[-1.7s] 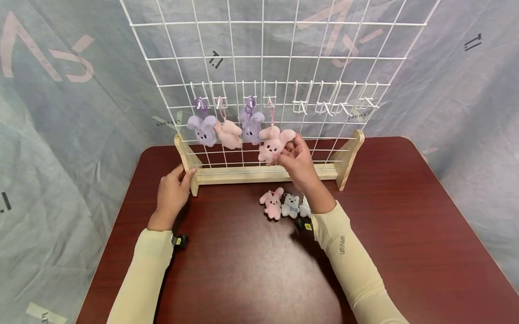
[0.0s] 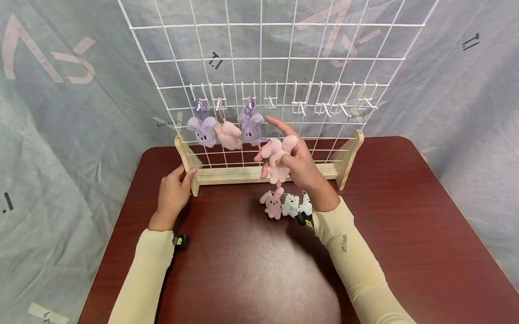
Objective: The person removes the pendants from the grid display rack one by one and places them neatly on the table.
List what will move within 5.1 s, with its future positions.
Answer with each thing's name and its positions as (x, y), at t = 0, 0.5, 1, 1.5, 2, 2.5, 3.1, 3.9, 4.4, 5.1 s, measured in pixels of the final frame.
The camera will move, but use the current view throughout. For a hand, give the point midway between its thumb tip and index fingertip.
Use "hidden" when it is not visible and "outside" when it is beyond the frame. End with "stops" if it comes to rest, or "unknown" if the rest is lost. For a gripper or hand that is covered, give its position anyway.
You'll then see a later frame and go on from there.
pink plush bunny pendant: (277, 159) (275, 161) (275, 167) (276, 170) (275, 173) (271, 181) (258, 189) (256, 204) stops
right hand: (272, 140) (267, 148) (266, 150) (267, 150) (266, 148) (262, 154) (255, 169) (250, 186) (252, 190) (254, 191)

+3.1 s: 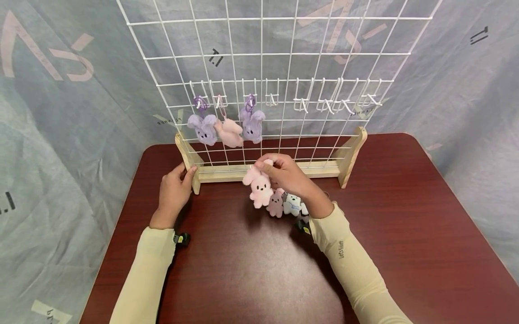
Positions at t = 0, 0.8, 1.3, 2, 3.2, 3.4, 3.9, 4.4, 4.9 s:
pink plush bunny pendant: (259, 187) (257, 202) (259, 205) (258, 205) (261, 202) stops
right hand: (256, 167) (251, 184) (253, 188) (256, 189) (261, 192) (263, 192) (261, 189) (254, 163) (254, 143)

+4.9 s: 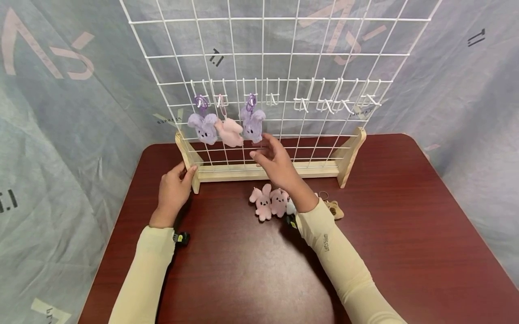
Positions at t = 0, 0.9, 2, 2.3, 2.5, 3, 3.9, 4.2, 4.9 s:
purple plush bunny pendant: (253, 126) (256, 132) (266, 141) (262, 150) (259, 152) (261, 155) (261, 157) (258, 161) (256, 165)
right hand: (254, 143) (258, 134) (259, 127) (253, 145) (251, 147) (253, 146) (261, 148) (260, 151) (253, 154)

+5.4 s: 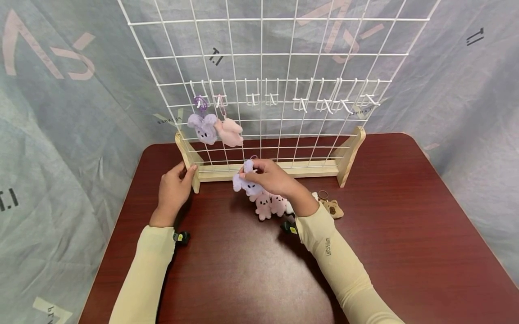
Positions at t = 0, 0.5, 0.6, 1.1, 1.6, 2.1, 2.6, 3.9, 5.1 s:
purple plush bunny pendant: (249, 182) (248, 184) (248, 185) (248, 187) (246, 196) (245, 200) stops
right hand: (241, 177) (239, 181) (240, 181) (243, 186) (243, 193) (243, 195) (244, 198) (247, 196) (244, 176)

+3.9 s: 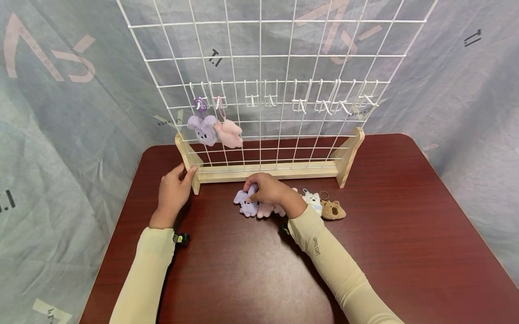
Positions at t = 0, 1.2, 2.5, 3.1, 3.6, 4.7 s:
pink plush bunny pendant: (230, 133) (230, 133) (225, 131) (235, 144) (233, 149) (236, 165)
right hand: (247, 197) (244, 177) (220, 150) (231, 151) (229, 148) (237, 154)

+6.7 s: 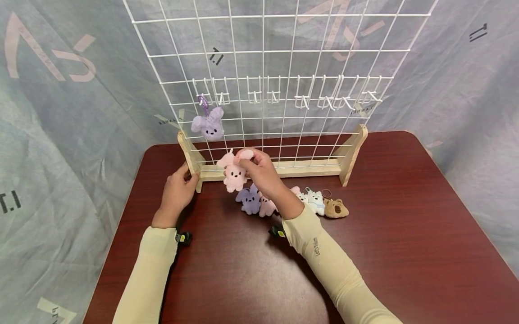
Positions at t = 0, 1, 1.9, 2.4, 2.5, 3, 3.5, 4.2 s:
pink plush bunny pendant: (234, 173) (229, 183) (230, 201) (230, 203) (229, 203) (234, 204) stops
right hand: (236, 161) (230, 172) (226, 187) (228, 191) (228, 191) (232, 191) (235, 191) (231, 169)

